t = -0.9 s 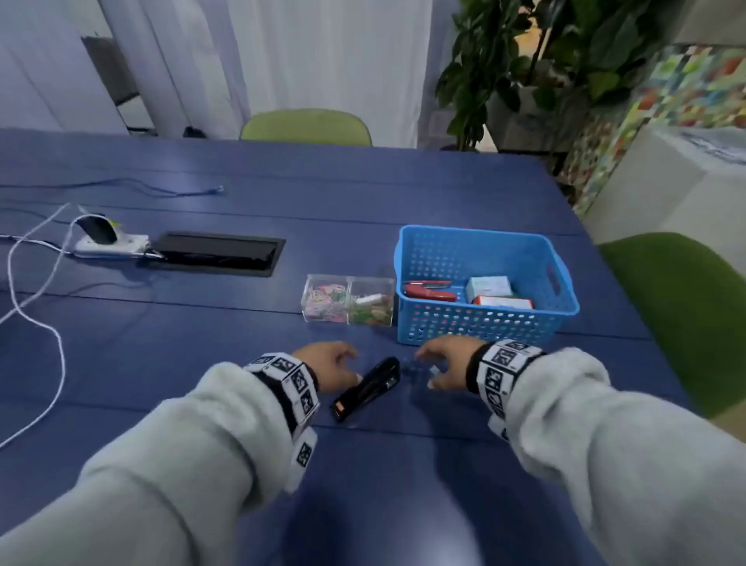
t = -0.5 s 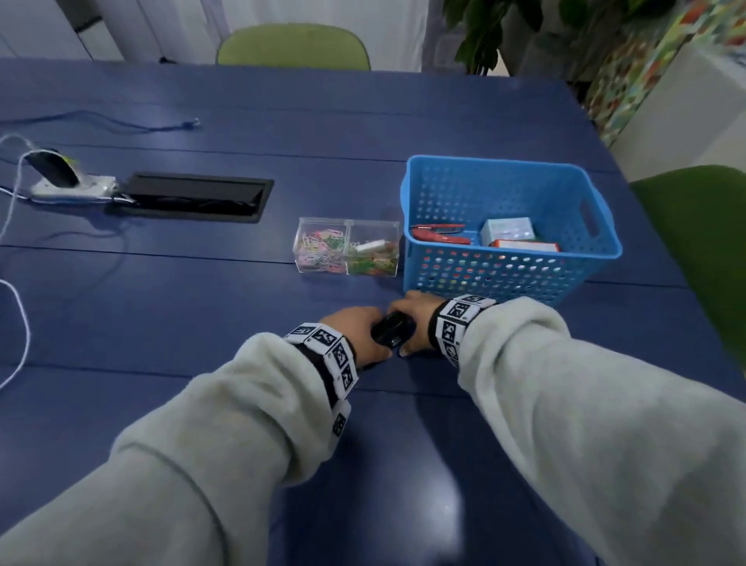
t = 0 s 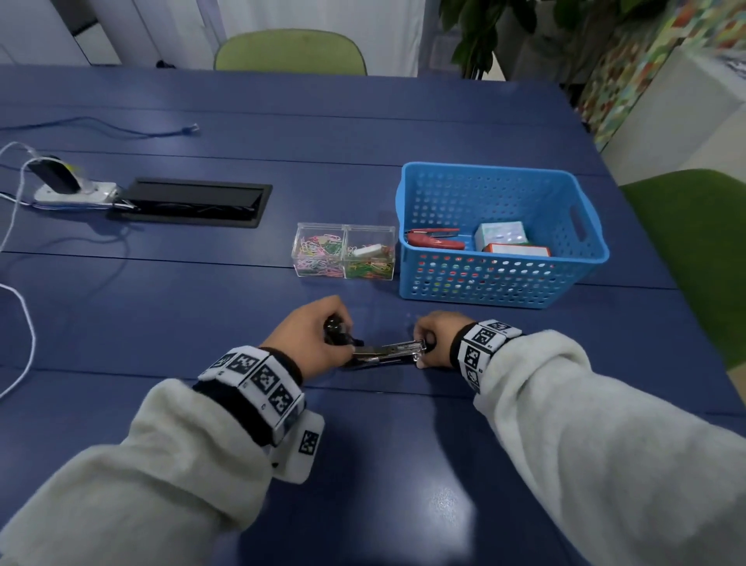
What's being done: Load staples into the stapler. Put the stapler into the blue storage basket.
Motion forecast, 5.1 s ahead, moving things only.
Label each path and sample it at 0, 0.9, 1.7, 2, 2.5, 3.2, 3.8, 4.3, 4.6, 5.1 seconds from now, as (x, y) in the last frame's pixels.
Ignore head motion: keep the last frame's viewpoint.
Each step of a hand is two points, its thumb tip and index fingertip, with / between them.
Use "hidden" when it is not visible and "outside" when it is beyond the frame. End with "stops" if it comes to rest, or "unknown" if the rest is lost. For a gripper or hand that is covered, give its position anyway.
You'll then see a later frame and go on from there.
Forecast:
black stapler: (375, 352) (389, 356) (390, 356) (388, 356) (387, 357) (385, 358) (383, 358) (383, 360) (378, 361) (367, 354)
silver strip of staples: (445, 333) (445, 333) (461, 334) (447, 329) (430, 342) (416, 344) hidden hidden hidden hidden
left hand: (349, 349)/(348, 332) (342, 367)/(390, 339) (343, 364)/(389, 339) (345, 366)/(388, 339) (343, 366)/(388, 339) (346, 367)/(386, 344) (346, 368)/(385, 344) (346, 370)/(385, 346) (351, 374)/(380, 342) (315, 369)/(313, 349)
right hand: (416, 364)/(420, 344) (461, 349)/(471, 327) (461, 339)/(460, 331) (447, 335)/(449, 327) (430, 344)/(429, 336) (419, 350)/(415, 339) (414, 354)/(420, 342) (409, 361)/(414, 348) (398, 363)/(397, 352) (420, 356)/(423, 346)

